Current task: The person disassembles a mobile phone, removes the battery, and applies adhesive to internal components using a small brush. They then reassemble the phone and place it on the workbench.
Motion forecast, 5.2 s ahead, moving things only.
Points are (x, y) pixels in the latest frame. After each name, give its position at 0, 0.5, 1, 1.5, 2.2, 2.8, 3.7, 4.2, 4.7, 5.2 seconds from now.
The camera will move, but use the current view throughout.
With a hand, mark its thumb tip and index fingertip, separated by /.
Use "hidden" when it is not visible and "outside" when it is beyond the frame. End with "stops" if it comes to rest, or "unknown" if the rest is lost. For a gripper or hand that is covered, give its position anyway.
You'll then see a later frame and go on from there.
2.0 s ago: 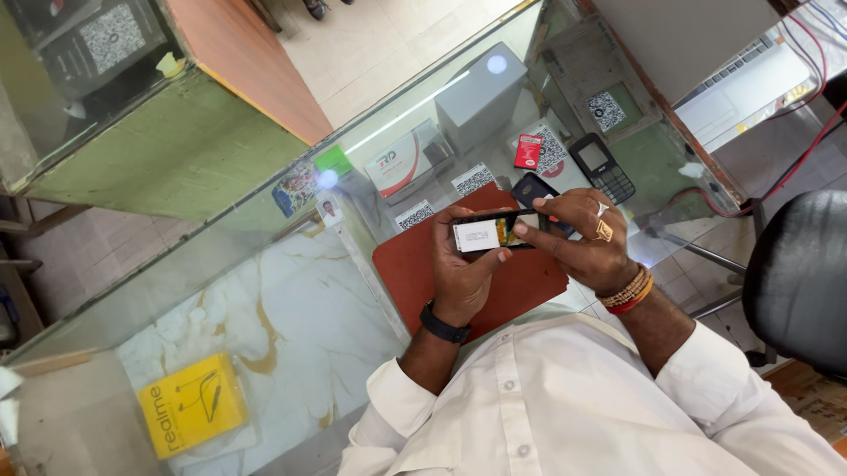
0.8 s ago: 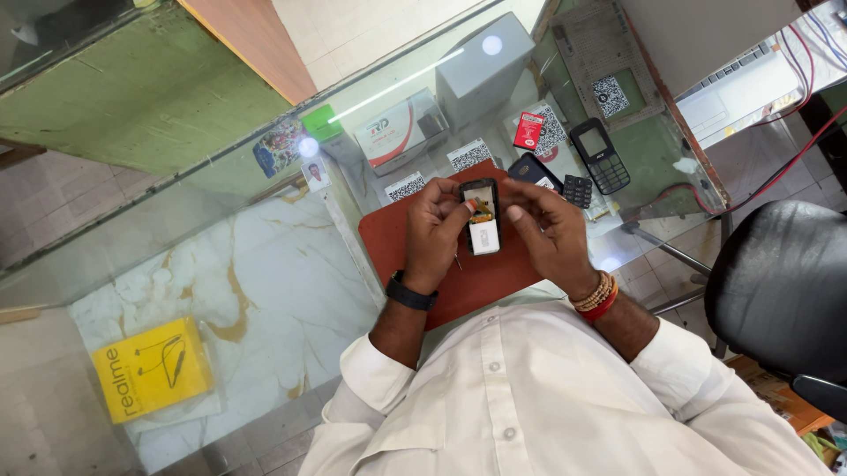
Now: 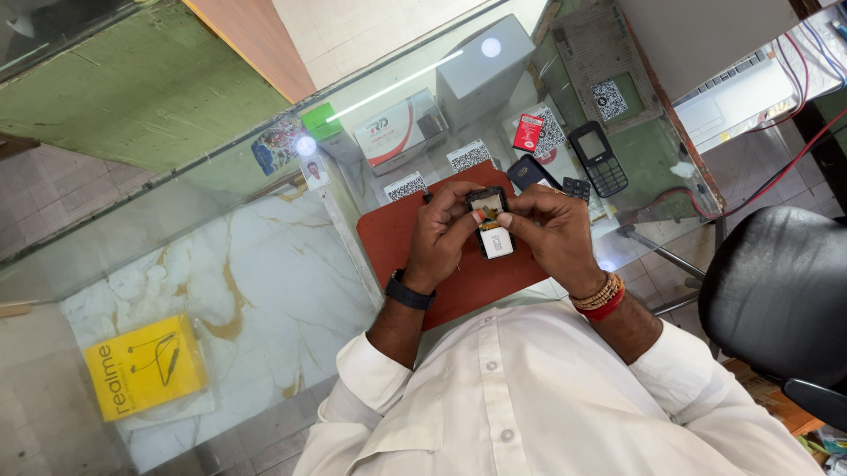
opened phone body with loose white display: (491, 222) (482, 214) (455, 252) (446, 264) (452, 262) (465, 203) (480, 205) (399, 193) (437, 232) (478, 218)
small blue screwdriver: (456, 252) (456, 252) (456, 252) (456, 252) (456, 252) (456, 252) (456, 252) (450, 224) (528, 223) (610, 221)
left hand: (477, 212)/(482, 190) (472, 201)/(470, 191) (446, 228)/(451, 217) (430, 223)/(439, 231) (426, 229)/(439, 235) (438, 197)/(435, 177) (457, 194)/(458, 185) (376, 186)/(373, 179) (422, 222)/(425, 204) (466, 202)/(463, 188)
right hand: (502, 219)/(503, 212) (523, 199)/(512, 193) (486, 267)/(486, 247) (480, 322)/(495, 287) (495, 290)/(484, 272) (504, 250)/(508, 207) (502, 232)/(499, 221) (435, 246)/(458, 225) (555, 199)/(555, 183) (575, 213)/(582, 203)

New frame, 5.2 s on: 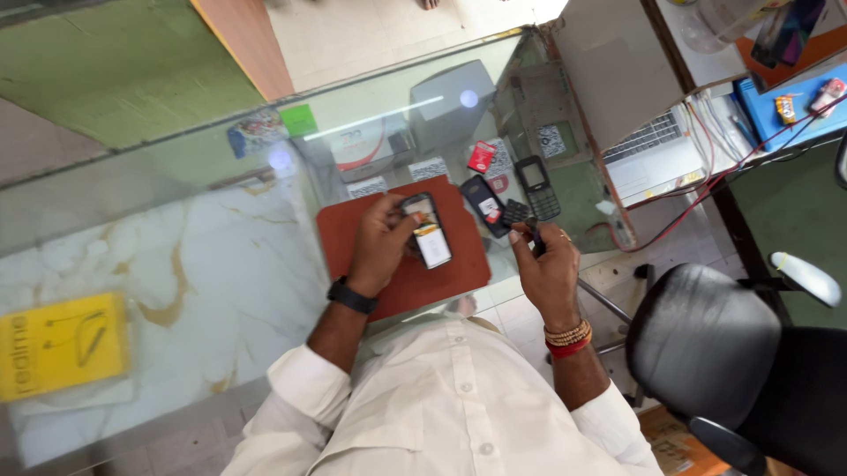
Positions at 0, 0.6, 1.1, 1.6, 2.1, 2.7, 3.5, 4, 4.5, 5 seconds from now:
opened phone body with loose white display: (426, 230) (416, 239) (425, 242) (430, 243) (434, 244) (470, 266) (465, 265) (483, 274) (468, 264) (462, 259)
small blue screwdriver: (533, 238) (515, 226) (525, 208) (500, 163) (489, 156) (473, 169) (544, 198) (548, 204) (534, 221) (518, 241)
black rubber keypad: (516, 213) (508, 219) (504, 213) (492, 216) (492, 216) (492, 216) hidden hidden hidden hidden
red phone battery: (480, 157) (480, 157) (480, 157) (483, 159) (479, 195) (474, 180) (511, 221) stops
black phone front cover: (537, 188) (537, 188) (537, 188) (537, 188) (537, 188) (537, 188) (543, 184) (544, 184) (548, 196) (517, 217)
dark blue phone back cover: (486, 206) (486, 206) (486, 206) (486, 206) (486, 206) (486, 206) (486, 206) (486, 206) (486, 206) (523, 212)
left hand: (417, 214)/(416, 202) (403, 225)/(404, 215) (415, 226)/(417, 217) (421, 227)/(424, 219) (424, 228)/(426, 220) (465, 250)/(470, 241) (460, 243)/(467, 238) (481, 255)/(490, 248) (461, 241)/(473, 234) (453, 237)/(467, 227)
right hand: (512, 235)/(519, 228) (513, 241)/(508, 213) (516, 214)/(514, 202) (487, 182)/(496, 157) (488, 165)/(484, 150) (470, 189)/(481, 166) (520, 207)/(535, 197) (535, 217)/(560, 191) (538, 225)/(564, 200) (494, 244)/(536, 214)

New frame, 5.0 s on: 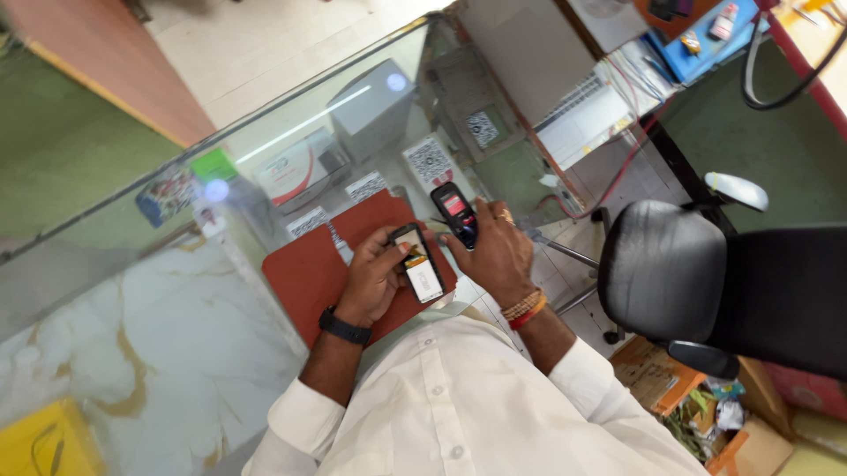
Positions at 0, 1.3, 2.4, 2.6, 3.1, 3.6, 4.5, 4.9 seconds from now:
opened phone body with loose white display: (417, 263) (576, 250) (656, 158) (645, 159) (621, 154) (649, 193) (664, 147) (676, 118)
red phone battery: (454, 206) (613, 211) hidden hidden (636, 75) (627, 56) stops
black phone front cover: (458, 214) (636, 217) (702, 140) (691, 121) (649, 72) (639, 53) (636, 60) (636, 60)
dark blue phone back cover: (458, 218) (667, 215) (717, 133) (703, 116) (658, 68) (647, 51) (637, 61) (637, 61)
left hand: (403, 243)/(414, 229) (567, 232)/(569, 219) (650, 140)/(646, 136) (636, 141)/(632, 138) (607, 145)/(599, 139) (637, 194)/(627, 188) (653, 134)/(649, 136) (670, 110)/(660, 108)
right hand: (445, 239)/(479, 199) (608, 236)/(631, 217) (692, 153)/(711, 144) (684, 139)/(697, 133) (638, 82)/(653, 62) (628, 63)/(643, 38) (730, 195)/(731, 190) (733, 182)/(734, 185)

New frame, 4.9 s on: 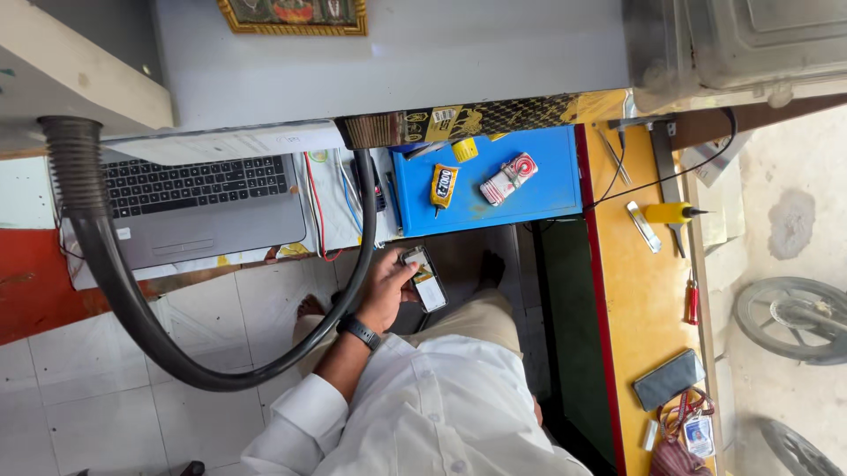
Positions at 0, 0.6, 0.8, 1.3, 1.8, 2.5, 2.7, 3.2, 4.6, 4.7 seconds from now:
opened phone body with loose white display: (423, 279) (426, 269) (440, 267) (440, 270) (448, 267) (420, 263) (406, 272) (414, 298) (424, 248) (431, 233)
small blue screwdriver: hidden hidden hidden hidden hidden hidden hidden hidden (577, 165) (591, 147)
yellow T-7000 glue tube: (443, 185) (443, 185) (443, 185) (443, 185) (443, 185) (443, 185) (443, 185) (442, 177) (562, 166) (573, 155)
left hand: (415, 267)/(418, 257) (418, 251)/(418, 235) (429, 254)/(430, 236) (427, 253)/(432, 256) (438, 253)/(439, 236) (405, 255)/(404, 242) (389, 264)/(387, 248) (401, 291)/(396, 270) (414, 240)/(406, 219) (423, 225)/(417, 204)
right hand: (507, 376)/(516, 376) (487, 290)/(491, 281) (411, 330)/(404, 321) (423, 363)/(415, 340) (434, 326)/(418, 295) (416, 292)/(407, 255) (428, 271)/(428, 258) (459, 187)/(436, 174) (566, 159)/(577, 154) (576, 149)/(592, 149)

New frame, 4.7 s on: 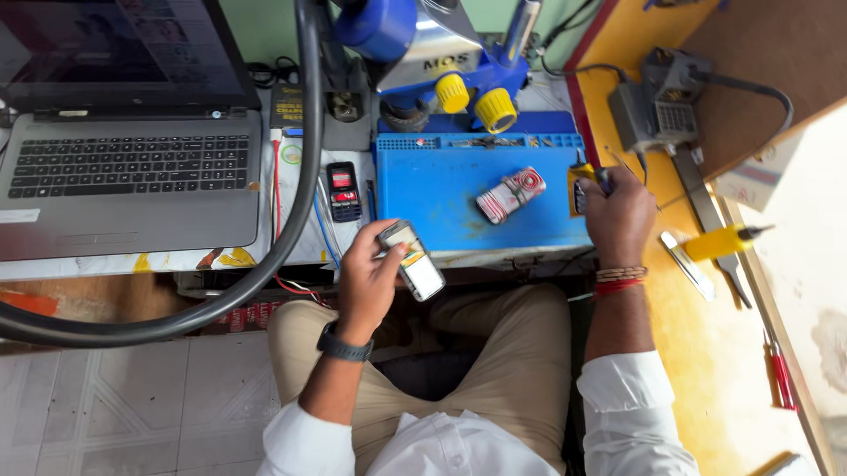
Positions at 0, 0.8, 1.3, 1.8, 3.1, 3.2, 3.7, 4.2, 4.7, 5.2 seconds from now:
opened phone body with loose white display: (412, 260) (435, 209) (438, 219) (461, 221) stops
small blue screwdriver: (600, 177) (518, 207) (509, 187) (519, 242) (511, 204) stops
red and white wrapped packet: (511, 194) (502, 201) (506, 173) (516, 182) stops
yellow squeeze bottle with black nozzle: (720, 242) (720, 242) (720, 242) (720, 242) (720, 242) (720, 242) (720, 242) (720, 242) (737, 258) (769, 347)
left hand: (402, 248)/(397, 223) (430, 193)/(423, 174) (450, 199)/(448, 190) (466, 224)/(459, 200) (439, 239)/(436, 197) (438, 241)/(434, 196) (447, 237)/(439, 186) (440, 236)/(432, 188) (443, 239)/(432, 190) (447, 236)/(437, 187)
right hand: (583, 181)/(601, 181) (515, 216)/(496, 177) (502, 192)/(515, 158) (514, 233)/(517, 223) (461, 256)/(470, 217) (471, 253)/(478, 229) (555, 264)/(571, 269) (726, 242)/(810, 254) (722, 251)/(760, 256) (757, 346)/(792, 368)

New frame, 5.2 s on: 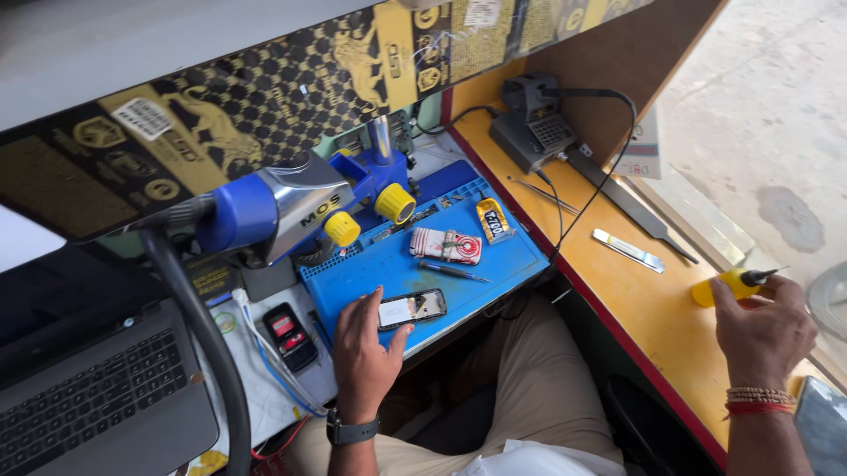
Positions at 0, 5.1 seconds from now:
yellow squeeze bottle with black nozzle: (728, 286) (693, 301)
left hand: (408, 327)/(377, 288) (348, 366)/(341, 370)

